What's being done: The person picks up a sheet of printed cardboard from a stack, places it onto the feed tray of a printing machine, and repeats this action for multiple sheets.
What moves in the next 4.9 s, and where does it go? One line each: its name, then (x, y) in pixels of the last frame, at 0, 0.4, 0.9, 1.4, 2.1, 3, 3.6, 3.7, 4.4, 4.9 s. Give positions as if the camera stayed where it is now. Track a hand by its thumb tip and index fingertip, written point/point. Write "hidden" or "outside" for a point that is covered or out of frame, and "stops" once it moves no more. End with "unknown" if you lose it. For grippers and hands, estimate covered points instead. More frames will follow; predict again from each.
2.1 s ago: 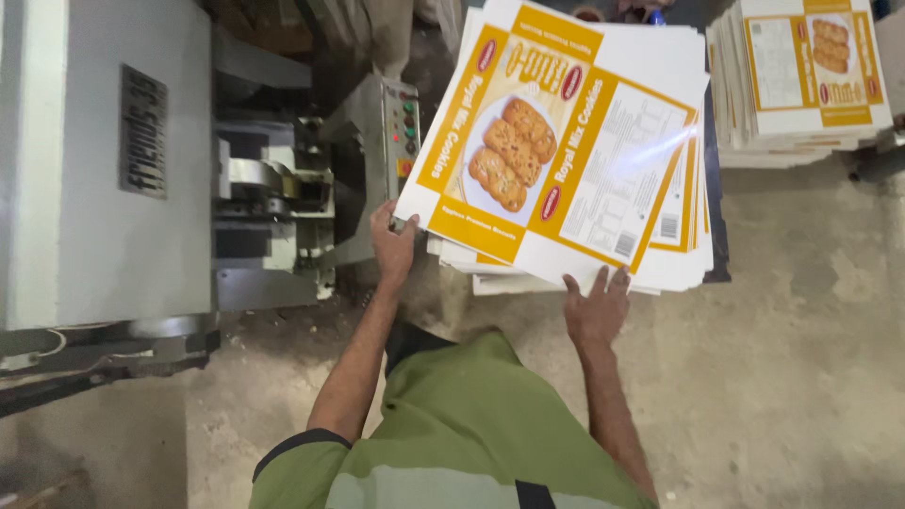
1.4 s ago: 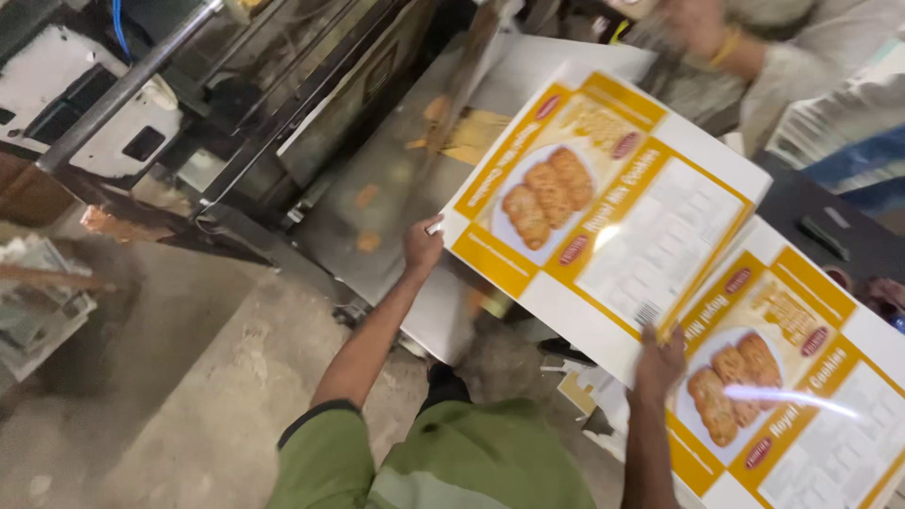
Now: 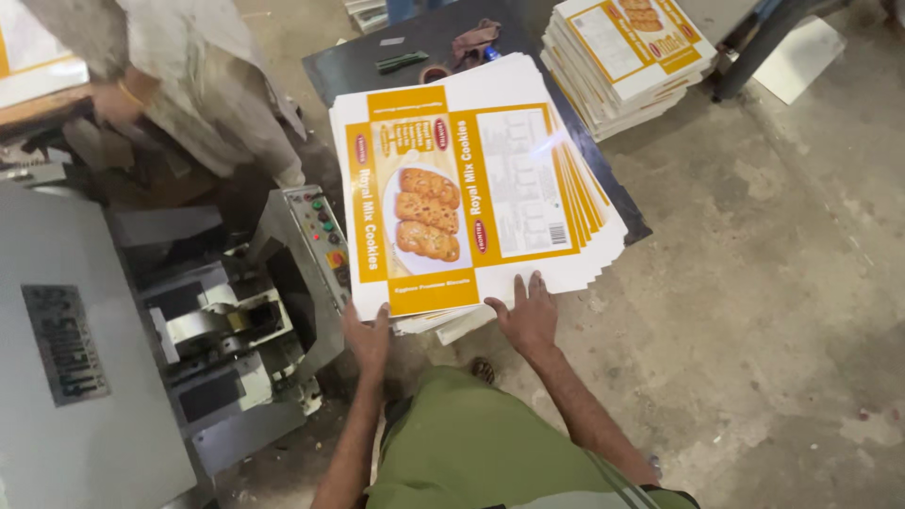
printed cookie box sheet: (455, 195) (391, 215) (240, 284) (210, 312) hidden (30, 270) (30, 270) (30, 270) (30, 270) hidden
printed cookie box sheet: hidden (528, 191) (528, 191) (528, 191) (490, 196) (227, 273) (107, 340) outside stops
printed cookie box sheet: hidden hidden hidden hidden hidden (423, 218) (423, 218) (423, 218) (432, 198) (262, 191)
left hand: (383, 306)/(359, 296) (251, 287)/(232, 264) (189, 414)/(173, 403) (133, 433)/(135, 453) (397, 289)/(378, 276) (189, 402)/(172, 392) (112, 456)/(101, 459) (42, 463)/(38, 454) (359, 290)/(336, 274) (171, 309)/(140, 291)
right hand: (490, 300)/(522, 276) (518, 276)/(519, 265) (315, 300)/(323, 272) (270, 349)/(277, 326) (518, 297)/(546, 277) (326, 280)/(329, 259) (245, 345)/(248, 322) (277, 337)/(280, 309) (501, 278)/(524, 261) (425, 239)/(430, 230)

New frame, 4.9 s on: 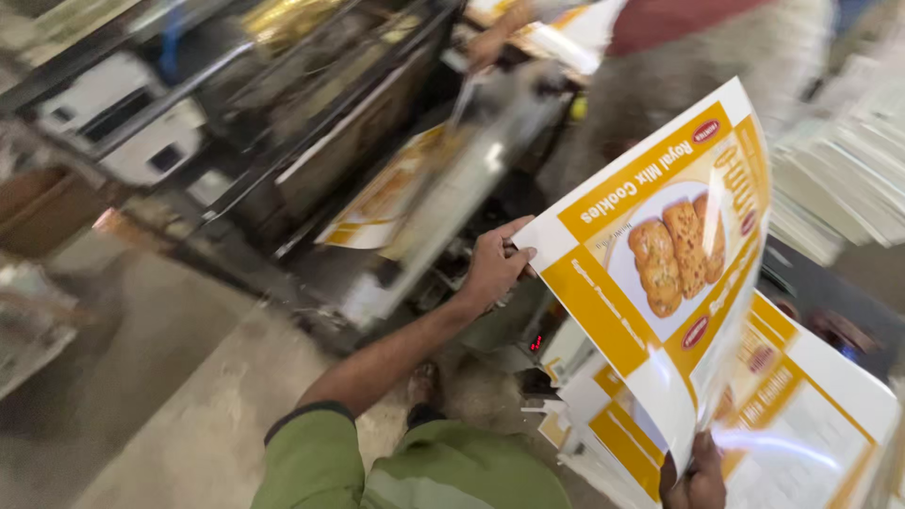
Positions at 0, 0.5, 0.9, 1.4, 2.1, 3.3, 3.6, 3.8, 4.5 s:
printed cookie box sheet: (665, 269) (496, 234) (475, 218) hidden hidden hidden hidden hidden hidden
printed cookie box sheet: (778, 410) (778, 410) (778, 410) (752, 414) (702, 345) hidden hidden hidden (436, 159)
printed cookie box sheet: hidden hidden hidden hidden (789, 463) (737, 387) (732, 389) (728, 379) (562, 228)
left hand: (529, 253)/(529, 222) (382, 263)/(380, 249) (360, 221)/(357, 227) (576, 333)/(572, 315) (584, 282)/(588, 252) (434, 196)/(441, 189) (589, 359)/(581, 346) (596, 351)/(597, 331) (434, 250)/(433, 230)
right hand: (692, 421)/(687, 411) (535, 333)/(552, 327) (542, 315)/(526, 289) outside (719, 485)/(720, 471) (660, 408)/(697, 410) (674, 486)/(709, 505) (683, 476)/(702, 488) (611, 324)/(631, 319)

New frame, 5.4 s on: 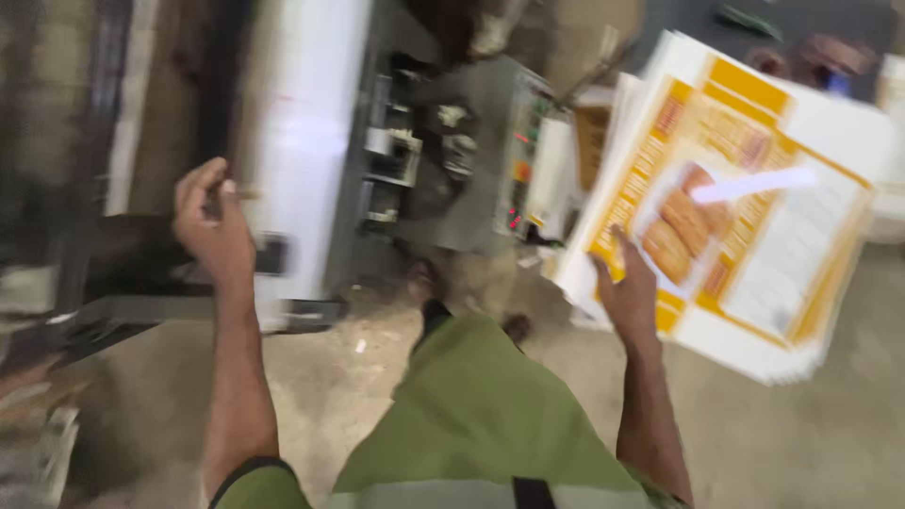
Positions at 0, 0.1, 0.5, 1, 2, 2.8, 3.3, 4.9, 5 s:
printed cookie box sheet: (721, 212) (725, 195) (742, 203) (612, 151) outside stops
printed cookie box sheet: hidden hidden hidden (730, 236) (730, 236) (722, 225) (539, 123) hidden hidden
printed cookie box sheet: hidden hidden hidden hidden hidden hidden (737, 246) (729, 218) (733, 221)
left hand: (233, 198)/(230, 178) (332, 196)/(332, 179) (553, 244)/(538, 219) (457, 188)/(439, 145) (223, 225)/(221, 216) (565, 238)/(561, 217) (385, 211)/(371, 185) (565, 243)/(554, 222) (569, 232)/(563, 211)
right hand: (597, 256)/(620, 233) (677, 274)/(717, 264) (663, 309)/(695, 305) (700, 288)/(698, 269) (475, 247)/(477, 221) (717, 332)/(756, 331) (654, 243)/(660, 224) unknown

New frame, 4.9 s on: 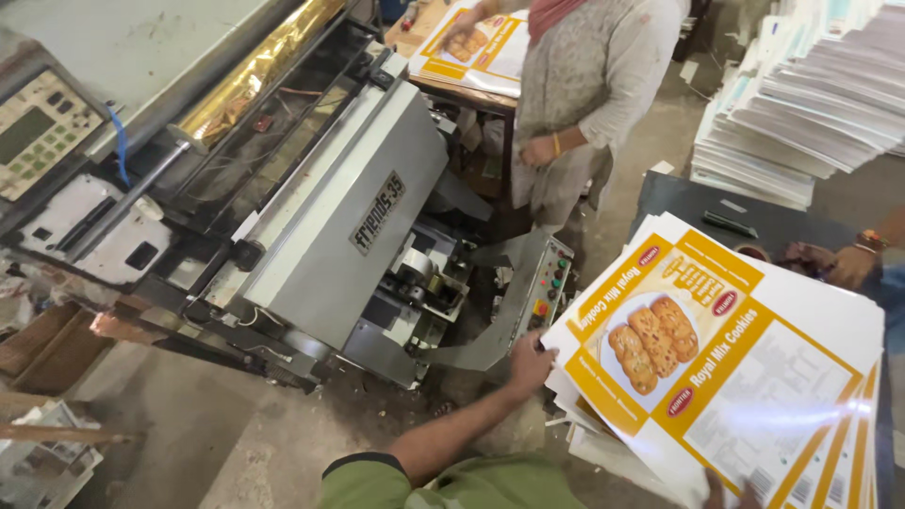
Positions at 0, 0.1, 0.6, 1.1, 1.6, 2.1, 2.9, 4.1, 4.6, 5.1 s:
printed cookie box sheet: (700, 361) (698, 356) (517, 224) (466, 250) hidden hidden (405, 156) hidden hidden hidden
printed cookie box sheet: hidden hidden (666, 330) (666, 330) (680, 323) (708, 355) (510, 237) hidden hidden (394, 160)
printed cookie box sheet: hidden hidden hidden hidden hidden hidden (662, 327) (706, 342) (664, 320) (482, 229)
left hand: (556, 347)/(551, 329) (557, 327)/(556, 312) (399, 263)/(397, 247) (365, 295)/(365, 287) (354, 210)/(358, 203) (566, 359)/(561, 335) (395, 274)/(394, 260) (556, 351)/(555, 330) (555, 310)/(551, 288) (382, 270)/(385, 257)

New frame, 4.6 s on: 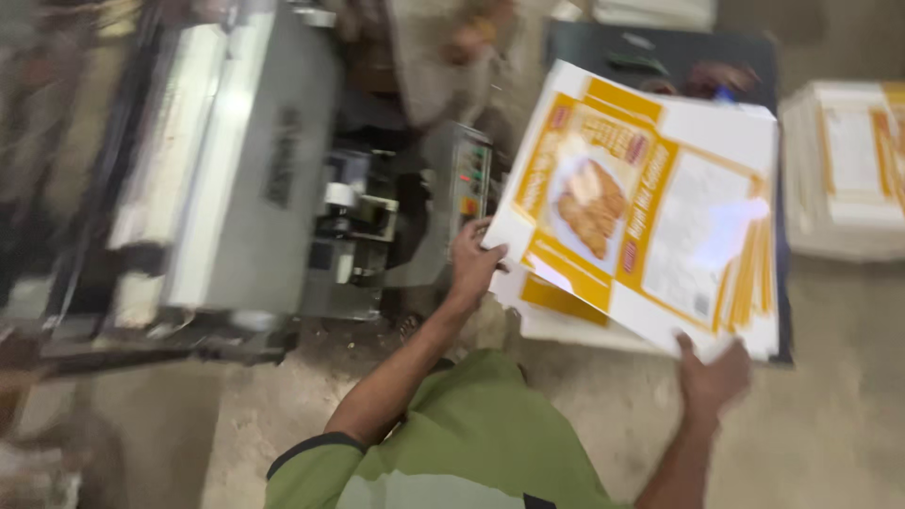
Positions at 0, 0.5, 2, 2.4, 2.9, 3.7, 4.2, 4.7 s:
printed cookie box sheet: (622, 215) (386, 168) hidden (223, 186) hidden hidden hidden hidden
printed cookie box sheet: hidden (574, 213) (624, 195) (460, 130) (356, 176) hidden hidden (253, 136)
printed cookie box sheet: hidden hidden hidden (694, 230) (694, 230) (650, 222) (590, 194) (462, 138)
left hand: (502, 246)/(490, 220) (291, 253)/(288, 237) (500, 218)/(497, 197) (355, 209)/(340, 182) (284, 265)/(278, 253) (439, 219)/(434, 206) (488, 209)/(483, 187) (309, 216)/(300, 199)
right hand: (674, 326)/(723, 323) (460, 231)/(475, 212) (654, 314)/(692, 310) (580, 264)/(588, 242) (437, 241)/(451, 228) (635, 310)/(673, 305) (665, 305)/(698, 297) (504, 211)/(518, 191)

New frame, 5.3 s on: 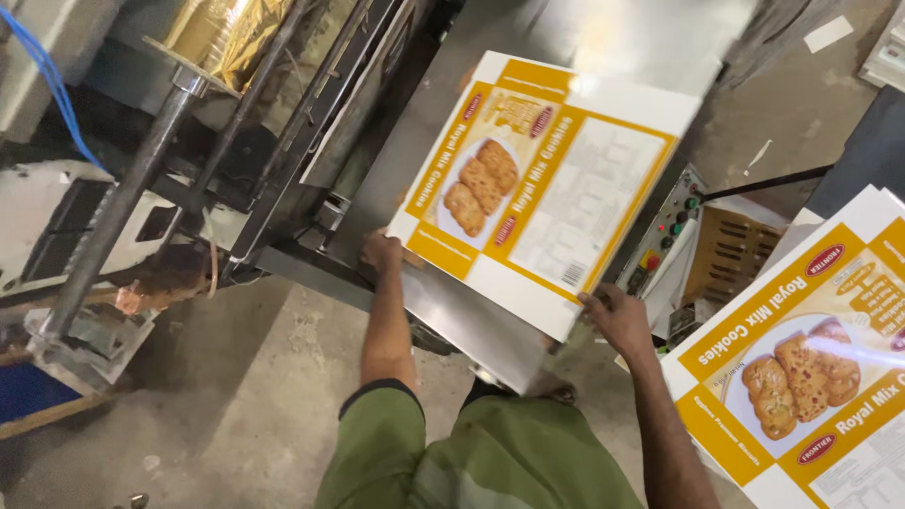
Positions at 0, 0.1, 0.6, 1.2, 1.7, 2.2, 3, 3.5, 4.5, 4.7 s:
printed cookie box sheet: (537, 195) (520, 187) hidden hidden (470, 10) hidden hidden hidden hidden hidden
printed cookie box sheet: (820, 375) (820, 375) (809, 336) (804, 331) (574, 186) (534, 187) hidden hidden hidden hidden
printed cookie box sheet: hidden hidden hidden (840, 369) (840, 369) (840, 369) (841, 336) (804, 261) (519, 141) hidden
left hand: (394, 232)/(391, 222) (390, 224)/(386, 217) (638, 303)/(634, 279) (704, 329)/(713, 289) (437, 233)/(435, 214) (403, 225)/(398, 220) (698, 349)/(687, 321) (665, 288)/(668, 260) (364, 188)/(362, 183) (402, 167)/(412, 157)
right hand: (587, 300)/(597, 290) (604, 316)/(614, 299) (766, 449)/(811, 461) outside/(832, 493) (635, 287)/(659, 274) (597, 297)/(601, 285) (800, 472)/(834, 482) (849, 436)/(835, 414) (602, 350)/(595, 312) (741, 429)/(748, 409)

